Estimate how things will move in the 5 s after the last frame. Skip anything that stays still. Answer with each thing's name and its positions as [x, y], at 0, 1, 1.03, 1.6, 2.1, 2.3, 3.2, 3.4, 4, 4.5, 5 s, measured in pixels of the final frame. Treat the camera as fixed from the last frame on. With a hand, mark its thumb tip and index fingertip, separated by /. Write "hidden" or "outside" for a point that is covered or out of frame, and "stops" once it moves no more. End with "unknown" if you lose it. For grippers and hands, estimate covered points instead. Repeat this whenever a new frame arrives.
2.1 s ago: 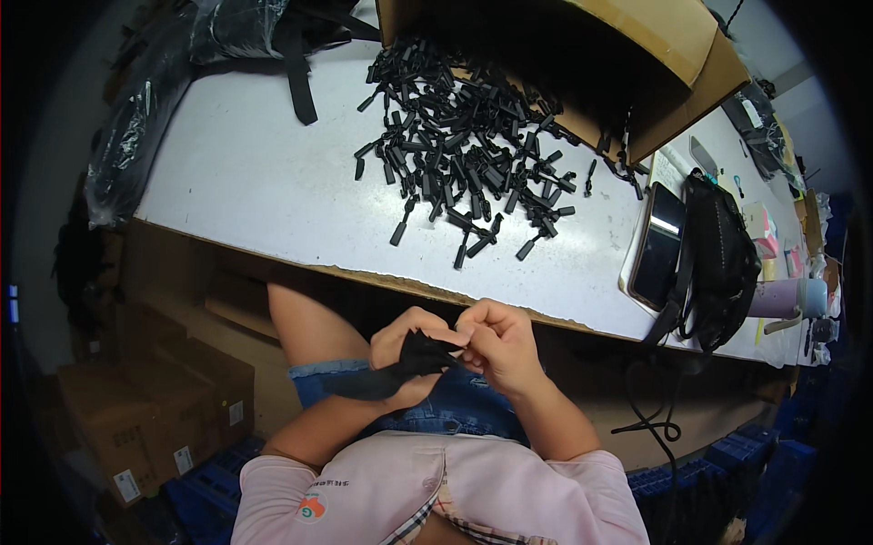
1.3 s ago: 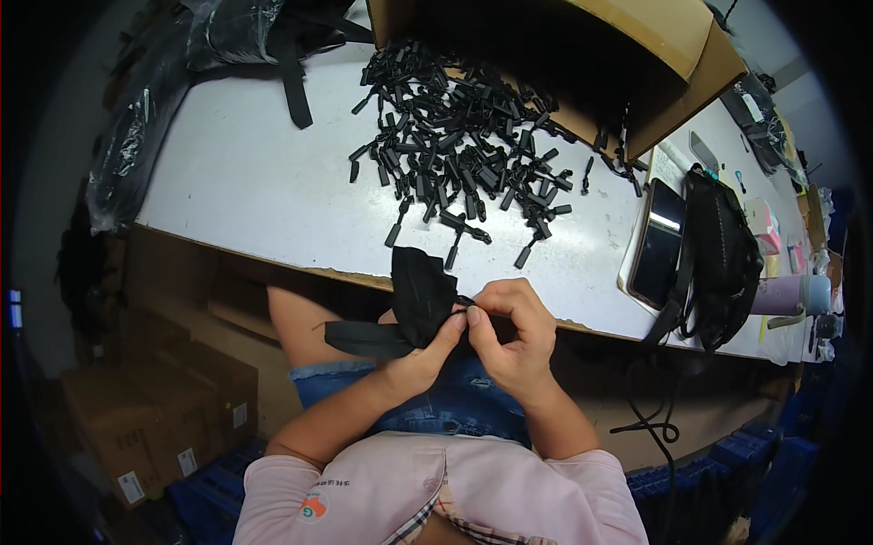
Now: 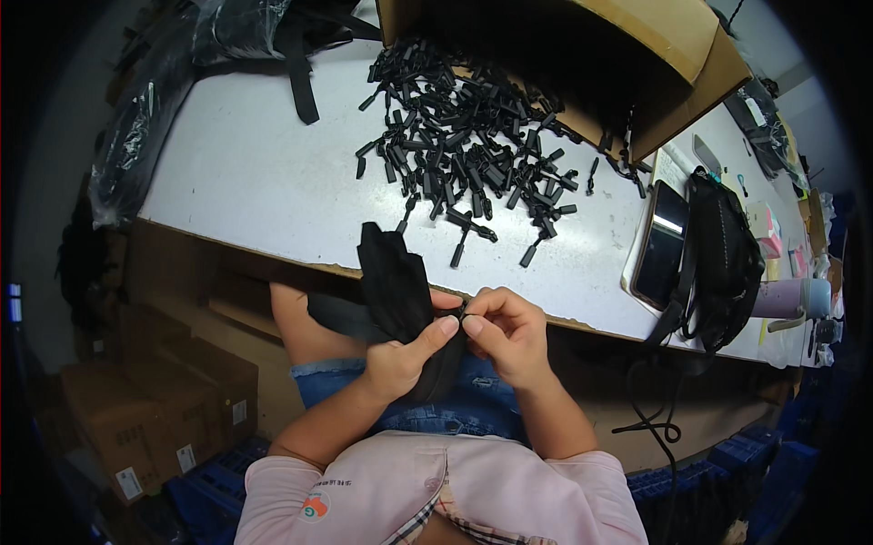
bundle of black zipper tapes: [406, 308] [414, 308] [413, 308] [406, 330] [414, 320] [421, 312] [429, 293] [425, 299] [414, 335] [403, 295] [410, 298]
black zipper slider: [462, 312] hidden hidden [457, 323] [457, 330] [457, 324] hidden hidden hidden hidden hidden
black zipper slider: [477, 229] [477, 229] [477, 229] [477, 229] [477, 229] [477, 229] [477, 229] [477, 229] [477, 229] [477, 229] [457, 285]
left hand: [450, 322]/[452, 301] [453, 327]/[460, 303] [453, 328]/[459, 304] [449, 334]/[449, 325] [453, 340]/[457, 332] [451, 337]/[455, 329] [432, 324]/[448, 307] [450, 348]/[448, 307] [453, 349]/[453, 331] [437, 314]/[441, 304] [449, 314]/[451, 301]
right hand: [468, 322]/[468, 318] [469, 323]/[464, 326] [469, 323]/[464, 327] [468, 337]/[471, 327] [466, 339]/[472, 325] [464, 332]/[468, 324] [438, 350]/[446, 330] [438, 348]/[445, 336] [459, 326]/[454, 328] [472, 303]/[473, 287] [480, 305]/[485, 292]

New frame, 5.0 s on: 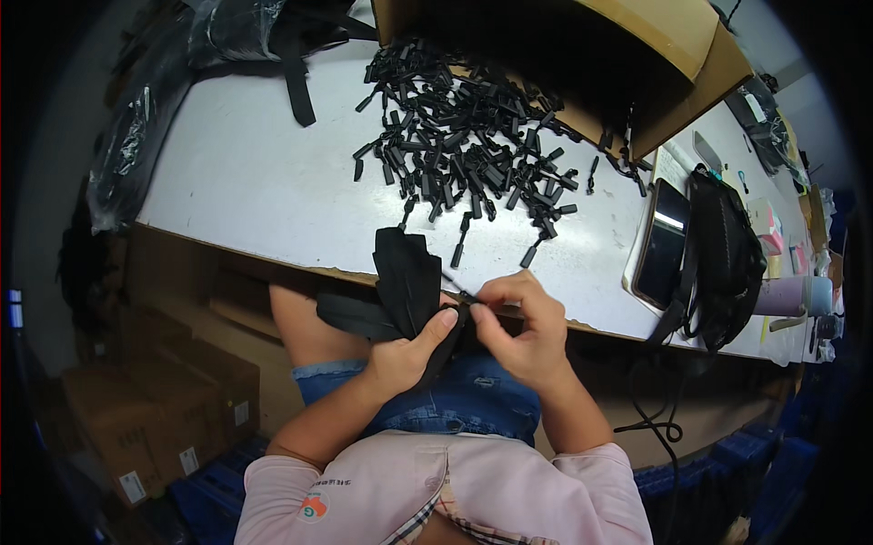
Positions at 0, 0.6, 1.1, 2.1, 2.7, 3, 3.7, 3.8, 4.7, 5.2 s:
bundle of black zipper tapes: [411, 300] [401, 305] [409, 300] [399, 284] [395, 298] [406, 326] [411, 284] [413, 286] [417, 285] [424, 295]
black zipper slider: [532, 252] [532, 252] [532, 252] [532, 252] [532, 252] [532, 252] [532, 252] [532, 248] [512, 241] [512, 241]
black zipper slider: hidden hidden hidden hidden hidden hidden hidden hidden [514, 264] [470, 284]
left hand: [450, 316]/[452, 303] [446, 321]/[449, 301] [448, 327]/[455, 307] [428, 307]/[435, 299] [438, 322]/[432, 306] [449, 334]/[450, 323] [442, 304]/[448, 294] [442, 303]/[447, 293] [455, 304]/[456, 293] [459, 315]/[464, 306]
right hand: [481, 307]/[487, 294] [465, 326]/[471, 313] [468, 328]/[469, 325] [439, 351]/[443, 330] [453, 326]/[450, 323] [462, 324]/[457, 326] [556, 230]/[560, 222] [552, 231]/[556, 226] [520, 267]/[518, 257] [482, 316]/[471, 303]

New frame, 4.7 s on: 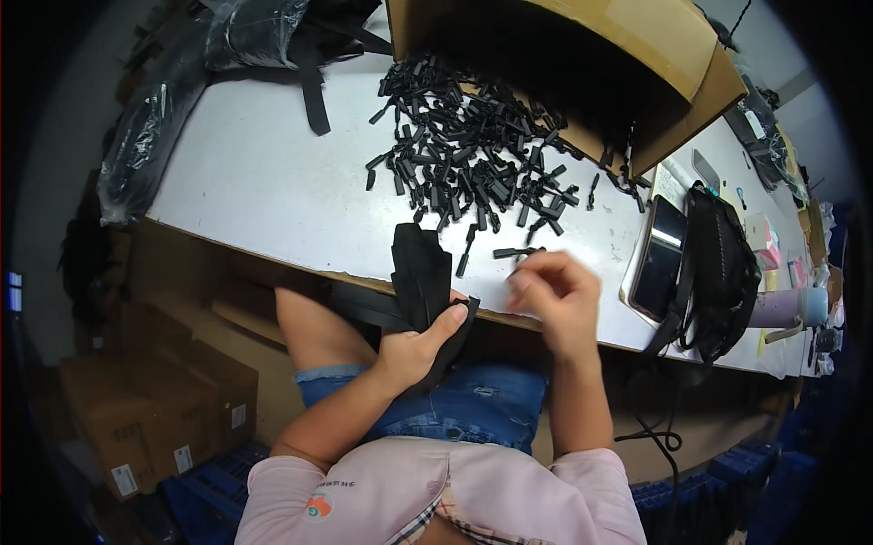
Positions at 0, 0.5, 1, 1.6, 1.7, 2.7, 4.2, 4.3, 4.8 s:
bundle of black zipper tapes: [423, 292] [429, 301] [412, 299] [420, 303] [419, 303] [405, 289] [431, 308] [432, 309] [418, 307]
black zipper slider: [513, 252] [513, 252] [513, 252] [513, 252] [513, 252] [513, 252] [474, 303] [473, 300] [472, 312]
black zipper slider: [516, 274] [474, 292] [470, 303] [469, 311] [469, 313] hidden hidden hidden hidden
left hand: [459, 311]/[460, 301] [462, 321]/[468, 313] [454, 322]/[457, 299] [457, 323]/[464, 305] [456, 323]/[464, 305] [435, 309]/[439, 309] [467, 327]/[467, 313] [471, 328]/[475, 314] [461, 327]/[463, 303]
right hand: [522, 277]/[520, 268] [485, 323]/[474, 309] [470, 323]/[473, 317] [472, 324]/[473, 323] [471, 325]/[473, 324] [444, 364]/[445, 342] [488, 311]/[490, 301] [481, 317]/[487, 308] [474, 324]/[481, 317]

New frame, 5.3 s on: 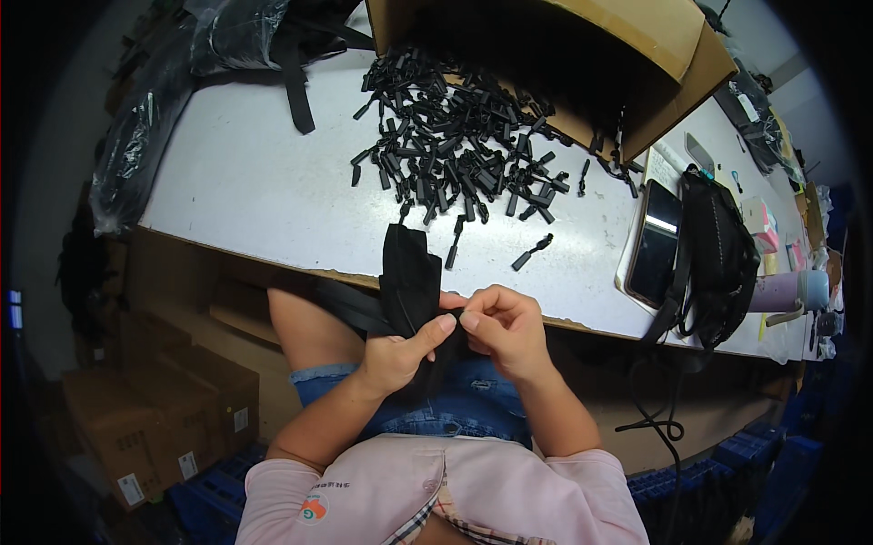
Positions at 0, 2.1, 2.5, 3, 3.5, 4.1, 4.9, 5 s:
bundle of black zipper tapes: [411, 297] [413, 289] [412, 283] [427, 305] [411, 305] [415, 298] [417, 302] [416, 307]
black zipper slider: [531, 252] [531, 252] [517, 245] [466, 295] [469, 302] [467, 316] [464, 294] [463, 295]
left hand: [448, 319]/[453, 298] [451, 313]/[453, 307] [444, 296]/[448, 292] [467, 317]/[470, 310] [455, 314]/[457, 294] [457, 321]/[461, 302] stops
right hand: [470, 316]/[468, 315] [508, 288]/[505, 272] [549, 255]/[551, 244] [478, 312]/[487, 306] [469, 318]/[476, 310] [475, 320]/[478, 320] [470, 319]/[467, 320] [468, 321]/[466, 321]

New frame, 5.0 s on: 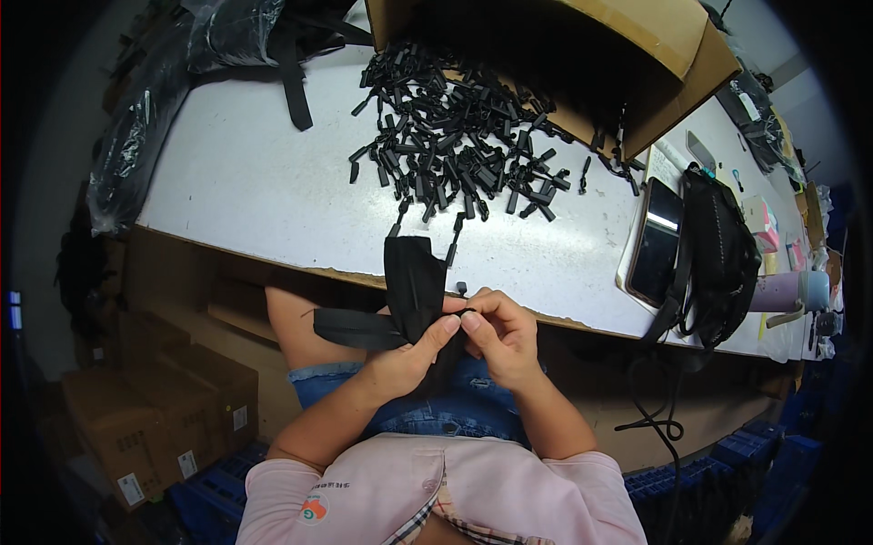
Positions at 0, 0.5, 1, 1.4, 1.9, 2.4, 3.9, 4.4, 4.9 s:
bundle of black zipper tapes: [415, 305] [394, 292] [407, 290] [395, 302] [381, 290] [399, 291] [411, 296] [422, 300] [406, 299]
black zipper slider: hidden hidden hidden hidden hidden hidden [459, 265] [466, 277] [455, 299]
black zipper slider: hidden hidden hidden hidden hidden [565, 204] [564, 224] stops
left hand: [455, 319]/[460, 302] [431, 304]/[438, 303] [425, 313]/[436, 306] [436, 325]/[436, 311] [412, 303]/[412, 294] [435, 312]/[434, 294] [451, 307]/[450, 292] [457, 314]/[455, 304] [449, 313]/[451, 296]
right hand: [467, 320]/[466, 320] [441, 357]/[447, 345] [449, 320]/[454, 314] [451, 318]/[451, 320] [513, 203]/[521, 164] [547, 233]/[545, 213] [471, 304]/[463, 289] [477, 313]/[474, 297] [468, 317]/[469, 302]

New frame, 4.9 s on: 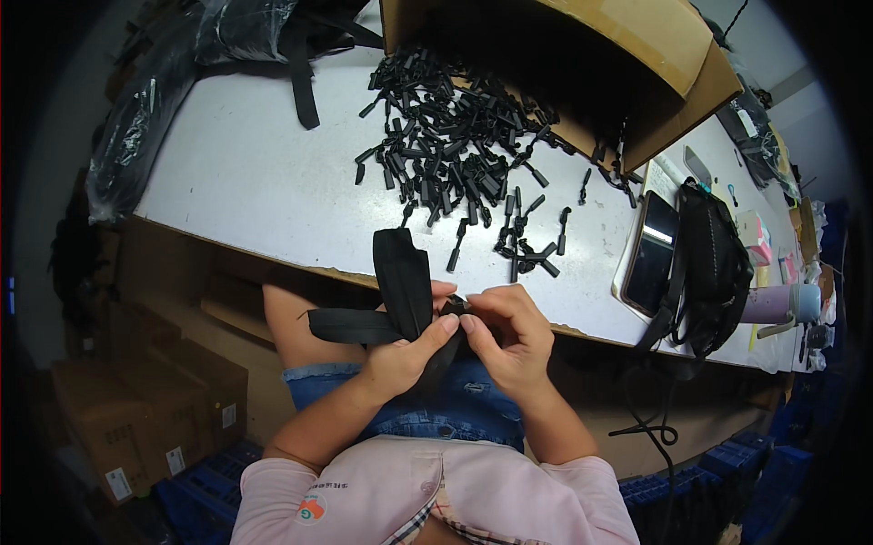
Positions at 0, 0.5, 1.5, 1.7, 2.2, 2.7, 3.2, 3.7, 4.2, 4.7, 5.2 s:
bundle of black zipper tapes: [408, 301] [403, 299] [408, 294] [409, 300] [423, 310] [417, 352] [428, 380] [427, 304] [435, 309] [413, 305] [418, 308]
black zipper slider: [543, 253] [543, 253] [543, 253] [543, 253] [543, 253] [543, 253] [543, 253] [531, 259] [476, 298] [465, 301] hidden
left hand: [450, 316]/[453, 300] [445, 316]/[449, 298] [447, 319]/[453, 312] [442, 317]/[445, 318] [452, 338]/[452, 312] [456, 334]/[457, 325] [460, 354]/[462, 338] [459, 324]/[459, 313] [468, 324]/[469, 313] [456, 324]/[459, 304] [458, 324]/[464, 306]
right hand: [469, 321]/[471, 306] [462, 316]/[463, 309] [459, 330]/[463, 323] [449, 337]/[455, 325] [469, 315]/[472, 298] [469, 330]/[463, 331] [470, 337]/[469, 337] [529, 278]/[536, 271] [487, 323]/[490, 311] [472, 324]/[474, 320] [472, 324]/[473, 323]

